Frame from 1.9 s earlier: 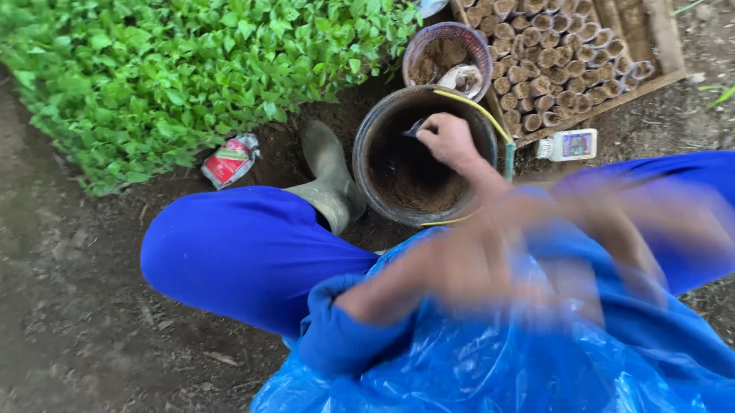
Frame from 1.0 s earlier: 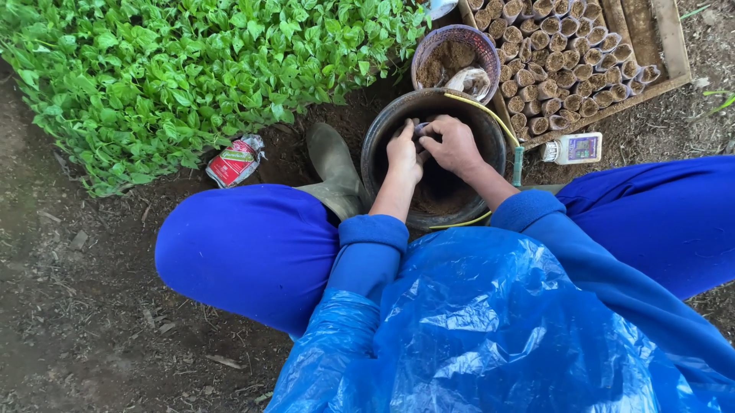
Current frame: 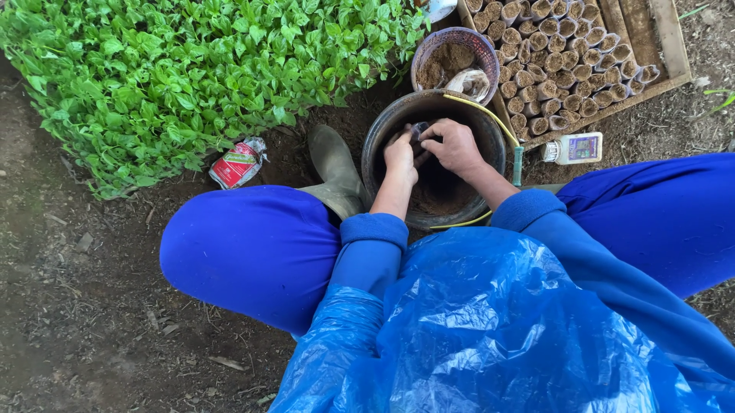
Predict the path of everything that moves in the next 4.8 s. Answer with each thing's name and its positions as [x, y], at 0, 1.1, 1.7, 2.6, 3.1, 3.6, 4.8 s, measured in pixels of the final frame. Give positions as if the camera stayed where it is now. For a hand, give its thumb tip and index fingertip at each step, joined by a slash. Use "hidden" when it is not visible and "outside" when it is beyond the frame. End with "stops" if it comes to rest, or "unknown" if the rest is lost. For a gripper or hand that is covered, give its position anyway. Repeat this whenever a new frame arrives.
small clear plastic seedling bag: [419, 132] [417, 126] [423, 127] [425, 125] [424, 130] [429, 120] [418, 121]
left hand: [406, 122]/[408, 128] [406, 118]/[410, 121] [413, 114]/[416, 117] [414, 114]/[416, 119] [416, 114]/[418, 122] [415, 113]/[422, 122] [403, 110]/[414, 116]
right hand: [425, 146]/[422, 139] [437, 165]/[435, 159] [438, 119]/[435, 107] [442, 128]/[434, 113] [431, 139]/[432, 133] [432, 134]/[431, 130] [437, 183]/[436, 178]

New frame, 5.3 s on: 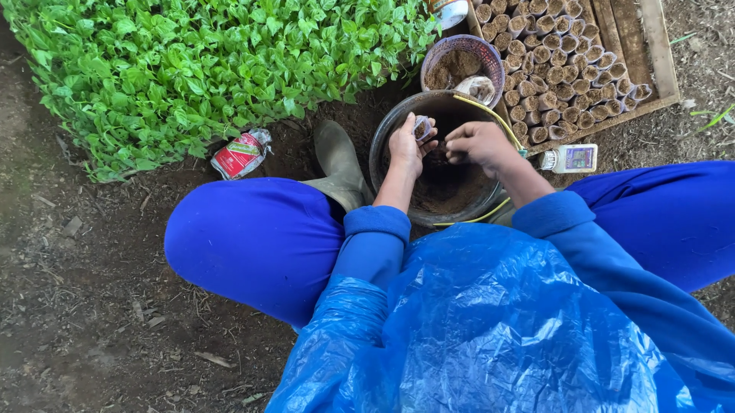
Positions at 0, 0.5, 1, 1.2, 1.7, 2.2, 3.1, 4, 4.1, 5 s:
small clear plastic seedling bag: [423, 127] [430, 125] [429, 125] [432, 126] [432, 125] [432, 124] [428, 121] [427, 117] [427, 116] [435, 117]
left hand: [409, 113]/[420, 119] [415, 109]/[427, 116] [416, 109]/[427, 115] [417, 108]/[429, 115] [415, 110]/[426, 115] [416, 110]/[429, 113] [411, 110]/[423, 111] [410, 102]/[420, 105] [410, 101]/[421, 105] [422, 102]/[432, 107]
right hand: [448, 144]/[449, 139] [447, 121]/[443, 110] [453, 130]/[443, 109] [455, 132]/[443, 114] [444, 141]/[438, 134] [436, 140]/[433, 121] [452, 127]/[443, 121] [439, 159]/[442, 149] [448, 145]/[446, 136] [459, 121]/[439, 107]

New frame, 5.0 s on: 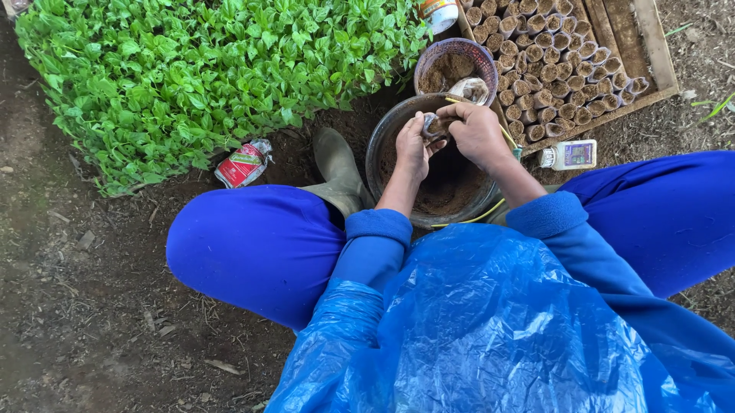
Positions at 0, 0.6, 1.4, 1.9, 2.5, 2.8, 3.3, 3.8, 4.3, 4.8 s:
right hand: [455, 129]/[434, 115] [446, 141]/[431, 126] [431, 128]/[433, 123] [417, 91]/[416, 72] [439, 135]/[436, 132] [428, 195]/[430, 187] [443, 148]/[441, 140] [442, 123]/[435, 107] [441, 122]/[438, 106] [432, 124]/[440, 109]

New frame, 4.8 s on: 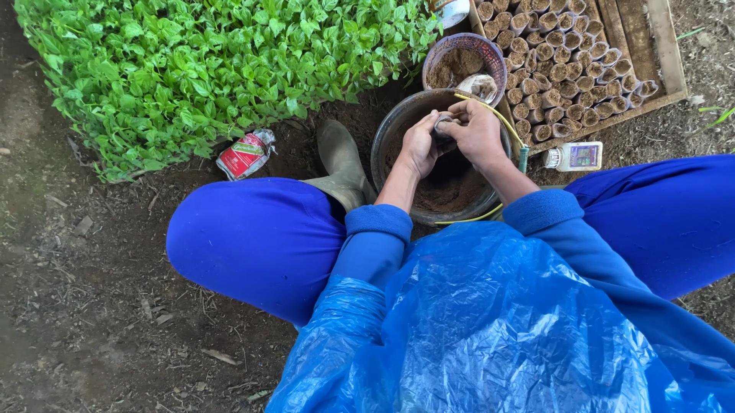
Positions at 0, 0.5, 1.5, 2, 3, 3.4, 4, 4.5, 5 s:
small clear plastic seedling bag: [443, 126] [444, 125] [444, 126] [447, 118] [462, 105] [459, 124] [447, 134] [440, 106] [447, 99]
left hand: [433, 107]/[447, 110] [432, 105]/[447, 108] [432, 105]/[443, 109] [435, 109]/[441, 114] [443, 94]/[454, 97] [442, 108]/[451, 115] [429, 122]/[444, 128] [422, 92]/[436, 93] [429, 83]/[445, 85]
right hand: [442, 124]/[451, 110] [448, 118]/[450, 104] [444, 124]/[447, 113] [448, 110]/[447, 106] [464, 111]/[472, 90] [452, 141]/[466, 117] [465, 163]/[469, 132] [456, 163]/[467, 145] [452, 153]/[452, 151]

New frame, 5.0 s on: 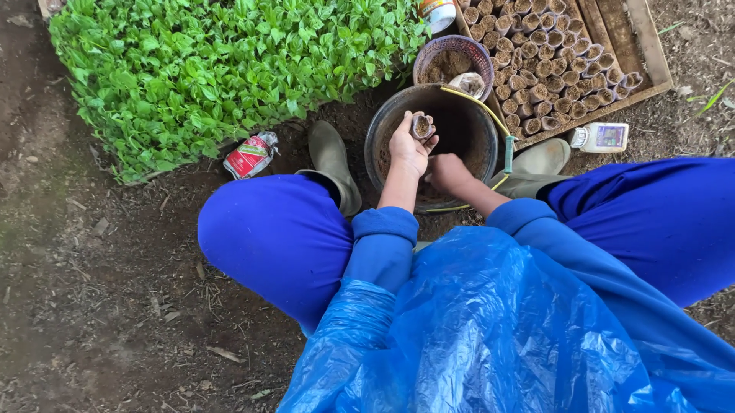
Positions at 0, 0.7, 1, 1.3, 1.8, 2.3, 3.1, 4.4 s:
small clear plastic seedling bag: [421, 126] [429, 125] [435, 128] [435, 129] [441, 131] stops
left hand: [404, 112]/[419, 113] [411, 108]/[426, 113] [420, 108]/[433, 114] [420, 109]/[434, 115] [429, 108]/[444, 113] [425, 108]/[440, 112] [426, 110]/[442, 115] [428, 104]/[444, 113]
right hand: [430, 175]/[430, 173] [453, 124]/[448, 106] [449, 127]/[437, 112] [447, 128]/[436, 115] [443, 128]/[444, 111] [437, 131]/[441, 108] [437, 128]/[440, 111] [433, 130]/[440, 114]

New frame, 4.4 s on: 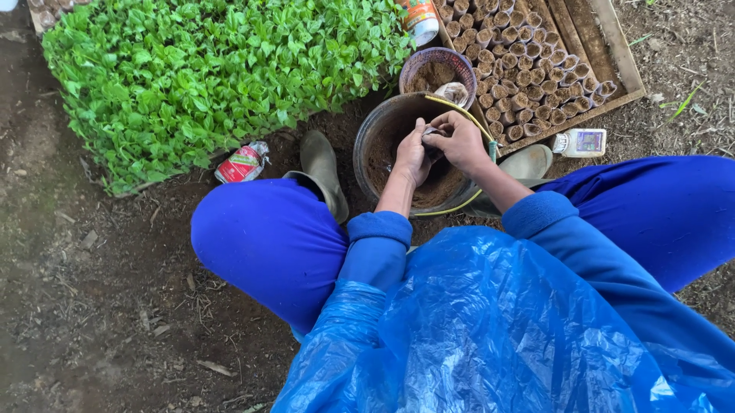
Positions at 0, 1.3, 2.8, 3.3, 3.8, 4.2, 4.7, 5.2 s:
left hand: [419, 115]/[434, 123] [415, 110]/[429, 118] [417, 107]/[435, 121] [426, 110]/[441, 117] [413, 107]/[431, 102] [409, 114]/[425, 108] [424, 131]/[431, 130] [427, 126]/[434, 120]
right hand: [425, 139]/[431, 125] [443, 134]/[437, 119] [426, 128]/[433, 112] [435, 119]/[439, 107] [423, 140]/[438, 106] [421, 160]/[426, 123] [432, 158]/[438, 114] [441, 152]/[441, 129]

